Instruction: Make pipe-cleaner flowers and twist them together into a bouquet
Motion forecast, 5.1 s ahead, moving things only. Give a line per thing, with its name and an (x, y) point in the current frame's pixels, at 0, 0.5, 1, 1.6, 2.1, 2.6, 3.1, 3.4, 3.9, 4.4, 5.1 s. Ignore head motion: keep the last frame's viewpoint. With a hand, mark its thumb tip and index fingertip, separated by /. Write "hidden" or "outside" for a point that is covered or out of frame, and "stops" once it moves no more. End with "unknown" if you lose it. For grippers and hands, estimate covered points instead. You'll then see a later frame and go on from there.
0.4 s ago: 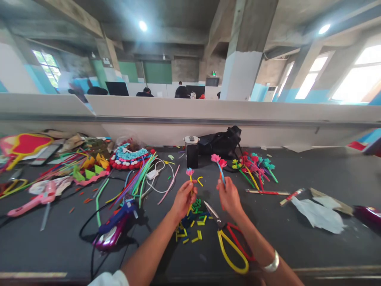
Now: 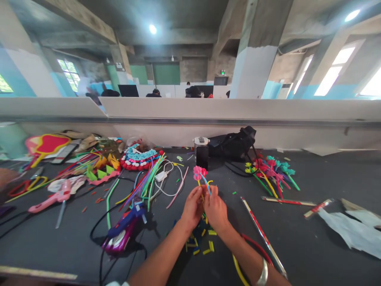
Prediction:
bunch of pink pipe-cleaner flowers: (201, 177) (198, 180) (194, 179) (211, 177) (213, 185) (214, 183) (214, 181) (216, 181) (215, 180) (215, 181) (217, 183)
left hand: (203, 189)/(204, 189) (201, 188)/(204, 189) (203, 188)/(203, 187) (211, 190)/(210, 187) (208, 190)/(208, 188) (205, 189)/(206, 189) (210, 193)/(212, 195) (212, 195)/(213, 202) (214, 198)/(213, 204) (212, 196)/(210, 203) (212, 195)/(210, 201)
right hand: (207, 194)/(206, 191) (203, 197)/(205, 184) (201, 197)/(199, 186) (204, 195)/(201, 186) (207, 191)/(205, 186) (212, 188)/(208, 187) (210, 189)/(208, 189) (210, 189)/(210, 194) (210, 189)/(209, 188) (208, 191)/(205, 188) (209, 190)/(207, 191)

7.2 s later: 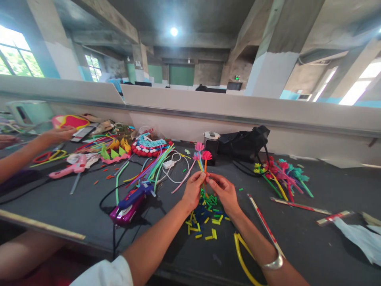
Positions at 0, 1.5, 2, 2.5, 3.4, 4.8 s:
bunch of pink pipe-cleaner flowers: (202, 159) (197, 160) (198, 160) (199, 160) (223, 171) (226, 173)
left hand: (206, 173)/(208, 176) (203, 169)/(204, 171) (203, 169)/(206, 171) (203, 170)/(205, 172) (218, 180)/(218, 186) (219, 181)/(219, 190)
right hand: (210, 180)/(208, 176) (198, 195)/(204, 202) (198, 196)/(204, 203) (197, 197)/(203, 204) (214, 179)/(210, 181) (220, 177)/(216, 182)

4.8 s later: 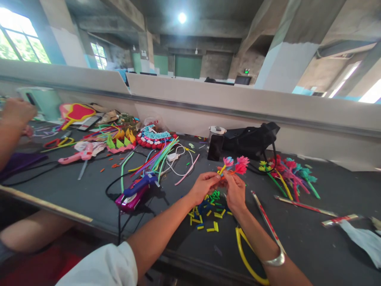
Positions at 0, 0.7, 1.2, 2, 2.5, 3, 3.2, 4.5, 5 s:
bunch of pink pipe-cleaner flowers: (231, 168) (233, 168) (232, 168) (198, 151) (195, 151) (196, 147) (193, 146) hidden (209, 143)
light green pipe cleaner: hidden hidden hidden hidden hidden (172, 149) (184, 139) (363, 257) hidden
left hand: (224, 175)/(223, 184) (225, 177)/(223, 186) (221, 175)/(219, 184) (196, 160)/(198, 167) (192, 159)/(193, 165) (194, 159)/(195, 165) (191, 156)/(192, 163) unknown
right hand: (224, 172)/(220, 177) (225, 171)/(220, 171) (220, 173)/(216, 173) (206, 154)/(204, 155) (173, 136)/(173, 137) (189, 127)/(189, 127) (202, 121)/(202, 122) outside unknown

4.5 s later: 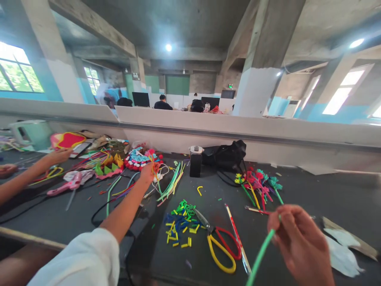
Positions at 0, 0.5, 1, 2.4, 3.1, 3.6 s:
bunch of pink pipe-cleaner flowers: hidden (173, 177) (149, 275) outside outside outside

